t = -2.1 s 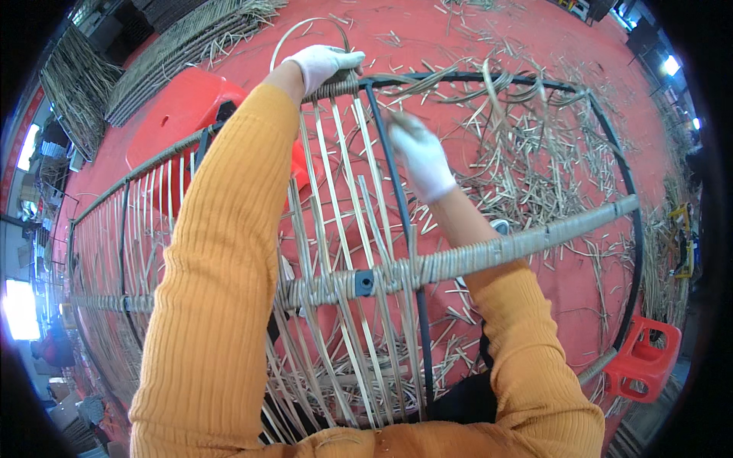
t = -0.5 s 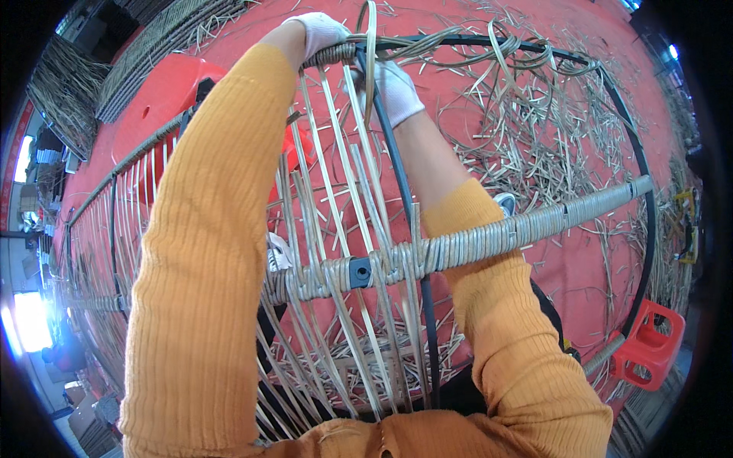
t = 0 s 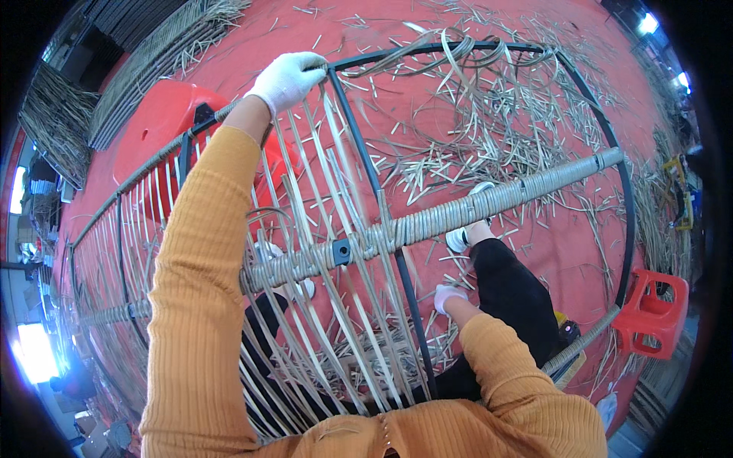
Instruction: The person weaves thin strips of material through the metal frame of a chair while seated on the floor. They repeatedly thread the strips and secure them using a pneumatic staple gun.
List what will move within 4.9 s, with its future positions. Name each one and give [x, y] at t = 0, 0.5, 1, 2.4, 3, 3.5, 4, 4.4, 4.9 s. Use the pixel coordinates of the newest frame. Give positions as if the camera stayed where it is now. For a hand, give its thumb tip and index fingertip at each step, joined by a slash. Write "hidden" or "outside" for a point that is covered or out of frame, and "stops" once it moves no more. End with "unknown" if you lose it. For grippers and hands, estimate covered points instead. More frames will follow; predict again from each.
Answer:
tan wicker strip: hidden hidden hidden [441, 373] [465, 421] [418, 296] [423, 296] [407, 313] [402, 304]
left hand: [322, 72]/[323, 70] [322, 72]/[324, 66] [341, 56]/[335, 65] [457, 320]/[466, 304] [380, 197]/[381, 181] [387, 213]/[375, 201] [412, 205]/[402, 197] [396, 233]/[396, 206] [388, 205]/[381, 187]
right hand: [436, 282]/[438, 279] [344, 81]/[338, 85] [360, 73]/[354, 65] [448, 401]/[440, 403] [462, 421]/[457, 429] [386, 155]/[386, 166] [440, 217]/[430, 219] [386, 181]/[385, 183] [554, 343]/[572, 340]

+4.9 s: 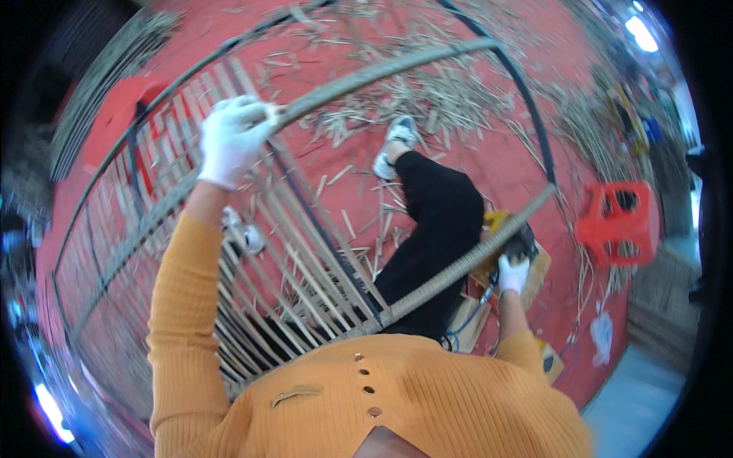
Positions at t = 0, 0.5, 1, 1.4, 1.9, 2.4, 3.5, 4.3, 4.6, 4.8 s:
black pneumatic staple gun: [519, 243] [580, 242] [320, 82] [313, 81] [572, 249] [523, 241] hidden hidden hidden hidden
long tan wrapping strip: hidden hidden hidden hidden hidden hidden [248, 31] [251, 52] [232, 44] [234, 47]
tan wicker strip: [321, 212] [340, 203] [351, 198] [353, 201] [317, 193] stops
left hand: [276, 115]/[272, 108] [272, 102]/[274, 111] [278, 103]/[275, 108] [277, 102]/[278, 106] [327, 228]/[329, 194] [330, 417]/[346, 399] [238, 32]/[236, 54] [234, 35]/[236, 41] [237, 40]/[231, 45] [234, 48]/[237, 40]
right hand: [506, 250]/[527, 246] [565, 250]/[565, 252] [336, 118]/[355, 126] [332, 114]/[343, 122] [561, 259]/[565, 254] [530, 248]/[542, 241] [318, 159]/[318, 159] [247, 50]/[243, 52] [238, 51]/[236, 53] [242, 46]/[237, 54]

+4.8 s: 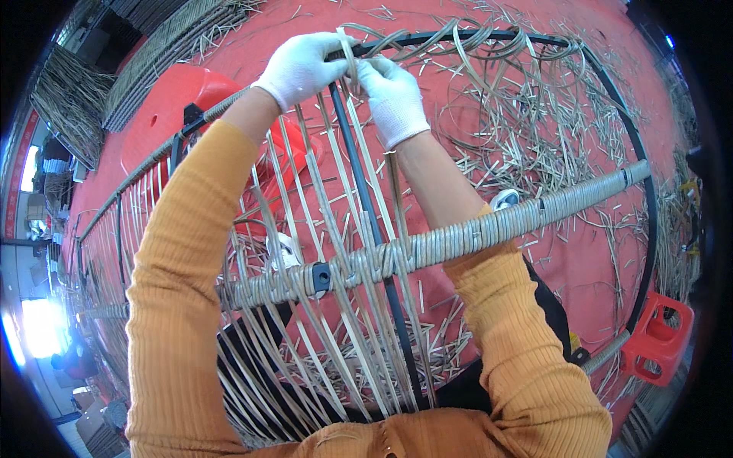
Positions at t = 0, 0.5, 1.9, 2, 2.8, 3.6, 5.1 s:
long tan wrapping strip: [349, 57] [348, 37] [360, 67] [359, 67] [387, 59] hidden hidden
tan wicker strip: hidden hidden hidden hidden hidden [461, 419] [443, 345]
left hand: [349, 60]/[353, 47] [346, 46]/[341, 56] [344, 62]/[365, 41] [342, 62]/[361, 43] [347, 43]/[339, 42] [446, 402]/[446, 396] [416, 235]/[408, 216]
right hand: [362, 61]/[351, 69] [350, 59]/[345, 52] [366, 74]/[352, 81] [365, 75]/[352, 82] [360, 78]/[362, 82] [472, 420]/[469, 409] [400, 159]/[400, 171]

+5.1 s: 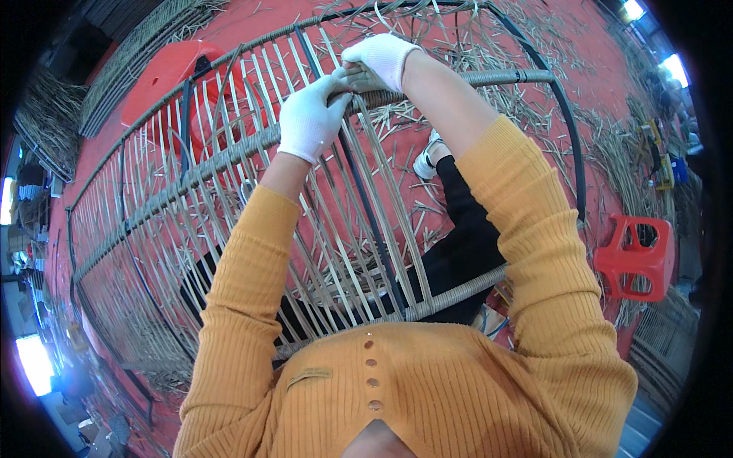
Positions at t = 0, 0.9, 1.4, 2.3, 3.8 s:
black pneumatic staple gun: [562, 278] [562, 278] [546, 262] [438, 67] [546, 243]
tan wicker strip: [395, 195] [393, 197] [382, 209] [400, 189] [388, 202]
left hand: [352, 96]/[346, 91] [363, 99]/[348, 96] [354, 102]/[339, 101] [363, 83]/[355, 85] [347, 106]/[341, 104]
right hand: [337, 59]/[339, 68] [352, 53]/[366, 63] [536, 270]/[553, 267] [472, 115]/[473, 117] [541, 259]/[553, 249]

